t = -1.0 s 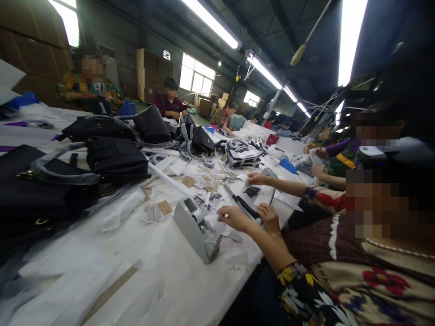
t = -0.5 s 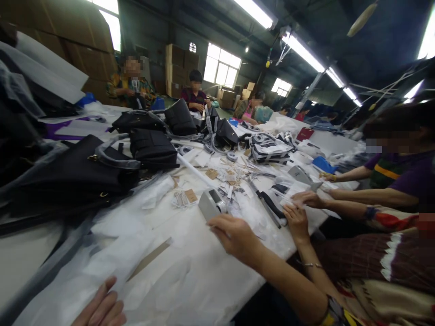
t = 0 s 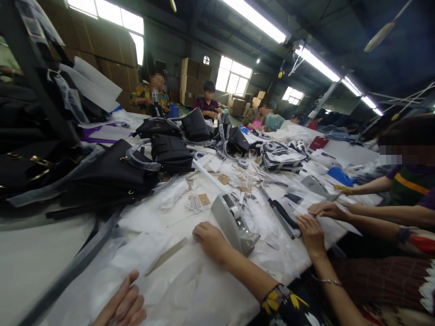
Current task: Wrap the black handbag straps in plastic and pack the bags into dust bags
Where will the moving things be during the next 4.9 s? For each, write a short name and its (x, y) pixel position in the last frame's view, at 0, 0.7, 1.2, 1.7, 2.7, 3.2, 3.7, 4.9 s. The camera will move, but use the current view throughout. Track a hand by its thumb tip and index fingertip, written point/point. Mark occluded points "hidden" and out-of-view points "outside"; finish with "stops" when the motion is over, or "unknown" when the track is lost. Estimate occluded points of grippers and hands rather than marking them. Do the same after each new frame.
translucent white plastic wrap: (139, 258) (132, 279) (137, 278) (202, 296) (246, 271) (232, 211) (213, 202) (212, 265)
brown cardboard strip: (167, 254) (167, 254) (170, 254) hidden hidden (188, 243) (188, 243) hidden
left hand: (135, 270)/(135, 270) (147, 281)/(145, 277) (151, 285)/(152, 283) (202, 265)/(206, 253) (221, 235)/(218, 228) (215, 171)/(213, 171) (206, 177)/(203, 174) (207, 234)/(205, 219)
right hand: (198, 236)/(194, 239) (202, 243)/(191, 234) (189, 255)/(190, 256) (274, 275)/(258, 289) (222, 298)/(213, 257) (234, 272)/(236, 226) (222, 253)/(212, 225) (227, 297)/(215, 274)

